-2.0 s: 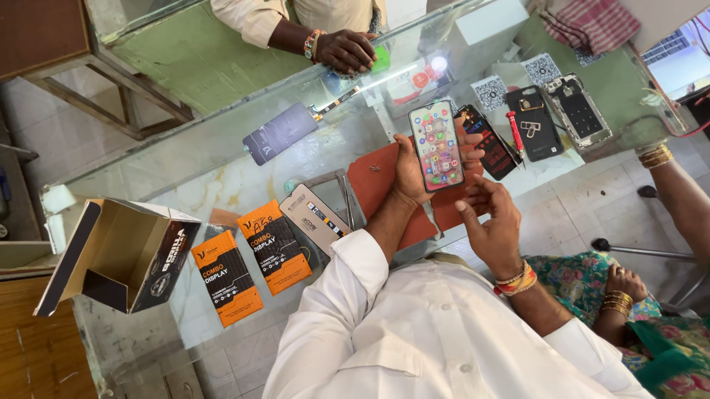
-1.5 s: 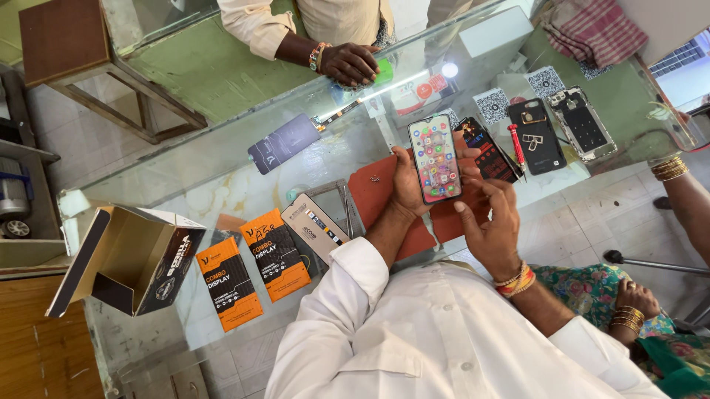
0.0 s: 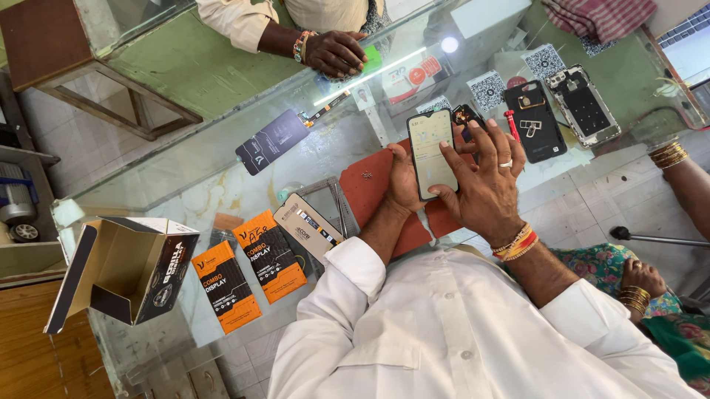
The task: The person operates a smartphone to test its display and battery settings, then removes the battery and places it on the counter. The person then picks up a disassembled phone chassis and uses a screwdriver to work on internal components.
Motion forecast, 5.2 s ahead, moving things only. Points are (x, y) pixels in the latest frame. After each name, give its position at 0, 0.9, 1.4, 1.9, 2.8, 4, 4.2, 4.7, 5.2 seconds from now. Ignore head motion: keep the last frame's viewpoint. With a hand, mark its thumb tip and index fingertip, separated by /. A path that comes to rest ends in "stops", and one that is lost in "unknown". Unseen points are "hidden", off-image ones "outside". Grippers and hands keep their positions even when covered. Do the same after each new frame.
smartphone body (chassis): (433, 154) (432, 151) (431, 149) (434, 151) (434, 148) (433, 150) (432, 150) (423, 141) (423, 140)
left hand: (382, 142)/(463, 123) (382, 136)/(456, 120) (381, 135)/(454, 117) (384, 137)/(462, 121) (386, 135)/(460, 120) (386, 140)/(461, 124) (383, 140)/(456, 123) (371, 129)/(443, 112) (372, 129)/(444, 112)
right hand: (427, 186)/(444, 145) (412, 189)/(422, 149) (414, 188)/(424, 147) (439, 178)/(459, 136) (415, 187)/(427, 146) (414, 192)/(425, 152) (412, 190)/(423, 150) (402, 178)/(416, 139) (403, 176)/(416, 138)

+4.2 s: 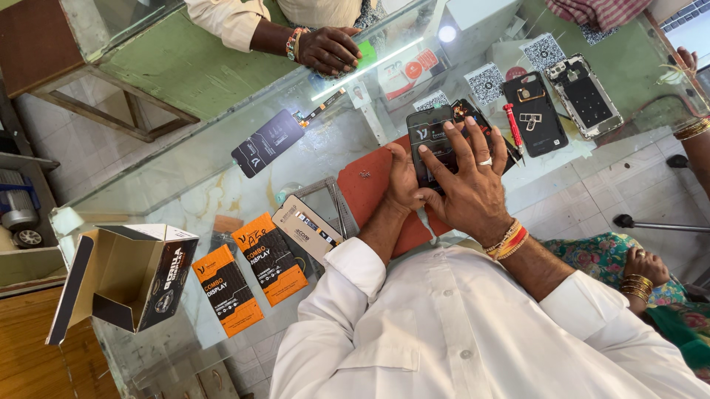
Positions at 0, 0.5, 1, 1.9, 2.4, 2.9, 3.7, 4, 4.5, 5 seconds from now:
left hand: (380, 140)/(455, 120) (367, 128)/(441, 108) (369, 128)/(442, 109) (371, 130)/(454, 113) (374, 130)/(455, 111) (377, 131)/(459, 115) (384, 129)/(467, 112) (384, 131)/(462, 109) (383, 131)/(465, 112) (376, 132)/(458, 109)
right hand: (412, 191)/(422, 149) (401, 179)/(414, 138) (401, 176)/(414, 136) (436, 160)/(463, 118) (440, 169)/(470, 126) (442, 173)/(471, 129) (446, 174)/(479, 118) (439, 178)/(465, 126) (457, 187)/(515, 136) (441, 227)/(453, 193)

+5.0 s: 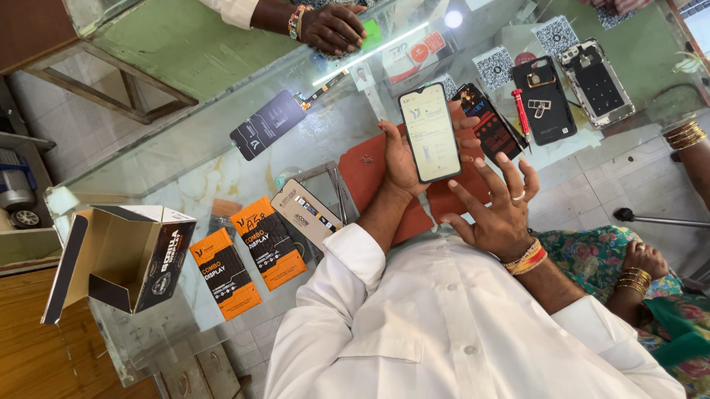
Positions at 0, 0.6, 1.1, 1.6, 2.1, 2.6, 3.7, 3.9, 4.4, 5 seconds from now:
smartphone body (chassis): (429, 133) (427, 138) (432, 137) (439, 128) (464, 126) (472, 125) (458, 130) (459, 132) (461, 135) (451, 133)
left hand: (374, 120)/(460, 98) (373, 126)/(457, 104) (377, 128)/(459, 103) (386, 115)/(467, 93) (412, 118)/(493, 93) (454, 125)/(463, 113) (424, 114)/(481, 113) (422, 116)/(479, 110) (426, 116)/(487, 125) (419, 118)/(461, 103)
right hand: (439, 219)/(452, 184) (435, 221)/(454, 182) (445, 217)/(463, 178) (453, 206)/(465, 168) (494, 155)/(485, 146) (487, 159)/(492, 141) (495, 98)/(491, 93) (495, 100)/(493, 99) (496, 99)/(492, 101) (478, 112)/(474, 110)

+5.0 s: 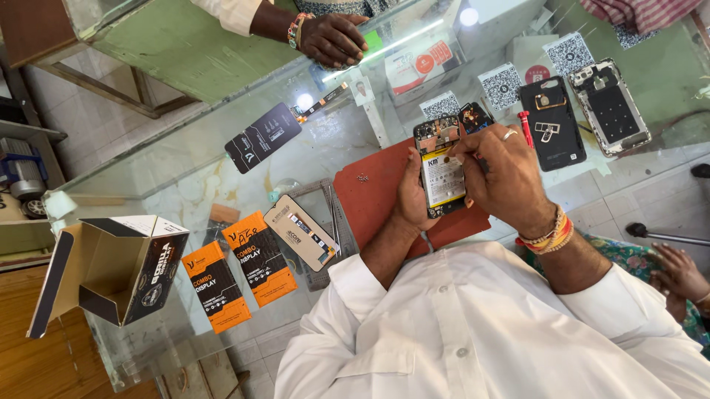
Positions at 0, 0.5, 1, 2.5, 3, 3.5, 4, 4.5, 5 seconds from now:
smartphone body (chassis): (442, 167) (441, 166) (439, 171) (426, 159) (433, 160) (432, 164) (431, 165) (432, 169) (447, 168)
white and yellow phone battery: (444, 177) (441, 178) (442, 183) (648, 92) stops
left hand: (407, 150)/(453, 135) (409, 147)/(452, 137) (411, 151)/(447, 137) (385, 145)/(455, 129) (398, 144)/(463, 128) (399, 149)/(437, 134) (402, 148)/(438, 137) (404, 151)/(440, 142) (417, 148)/(481, 143)
right hand: (467, 154)/(462, 153) (460, 158)/(449, 150) (460, 169)/(450, 151) (670, 66)/(673, 61) (601, 91)/(612, 82) (458, 147)/(462, 132) (467, 149)/(471, 142) (473, 159)/(472, 150) (505, 132)/(524, 112)

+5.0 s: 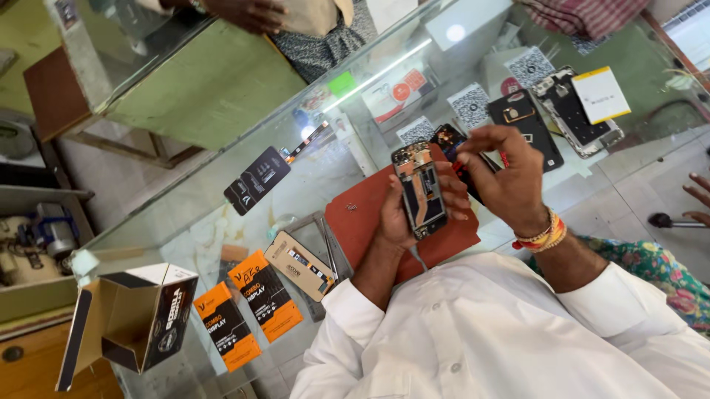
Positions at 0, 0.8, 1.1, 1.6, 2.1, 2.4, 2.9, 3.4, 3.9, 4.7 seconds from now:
smartphone body (chassis): (419, 190) (423, 191) (426, 190) (424, 190) (423, 194) (419, 189) (406, 181) (422, 191) (446, 198) (447, 241)
silver-backed display panel with flex cable: hidden hidden hidden hidden hidden hidden hidden (396, 192) (422, 228) (361, 283)
left hand: (387, 175)/(448, 162) (389, 178)/(436, 163) (393, 175)/(443, 175) (392, 171)/(442, 170) (395, 177)/(438, 173) (387, 174)/(427, 165) (377, 176)/(424, 147) (382, 204)/(430, 154) (387, 229)/(434, 193) (350, 274)/(380, 252)
right hand: (463, 152)/(476, 132) (440, 170)/(442, 169) (433, 173)/(445, 170) (434, 170)/(441, 174) (439, 174)/(444, 170) (439, 174)/(431, 153) (437, 204)/(437, 193) (430, 228)/(455, 178) (450, 243)/(481, 200) (480, 253)/(440, 238)

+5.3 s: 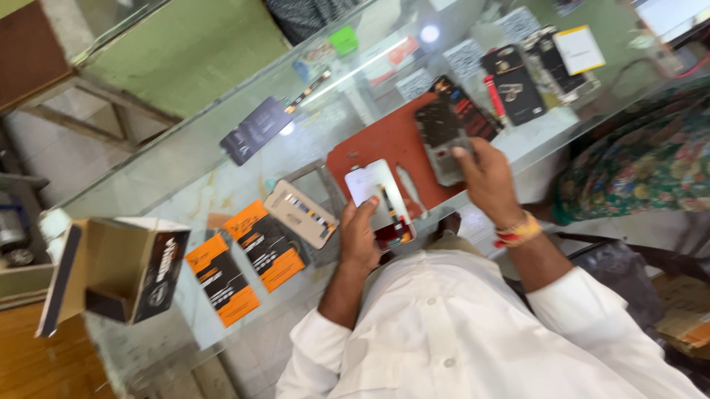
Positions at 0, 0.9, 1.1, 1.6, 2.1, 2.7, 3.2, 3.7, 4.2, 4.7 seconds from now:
smartphone body (chassis): (444, 142) (452, 102) stops
silver-backed display panel with flex cable: (378, 203) (427, 119) (426, 109) (412, 122) (418, 132) (440, 151) (385, 156) (377, 207) (400, 156) (400, 156)
left hand: (373, 199)/(382, 188) (415, 134)/(422, 130) (416, 153)/(420, 145) (395, 162)/(401, 161) (395, 164)/(396, 159) (427, 166)/(419, 173) (384, 164)/(385, 159) (370, 210)/(373, 206) (398, 157)/(389, 156) (397, 162)/(379, 177)
right hand: (456, 149)/(455, 148) (459, 144)/(452, 138) (455, 140)/(449, 129) (438, 156)/(436, 148) (444, 162)/(438, 154) (466, 138)/(451, 146) (451, 152)/(446, 150) (453, 150)/(452, 143) (471, 165)/(473, 156) (564, 134)/(571, 136)

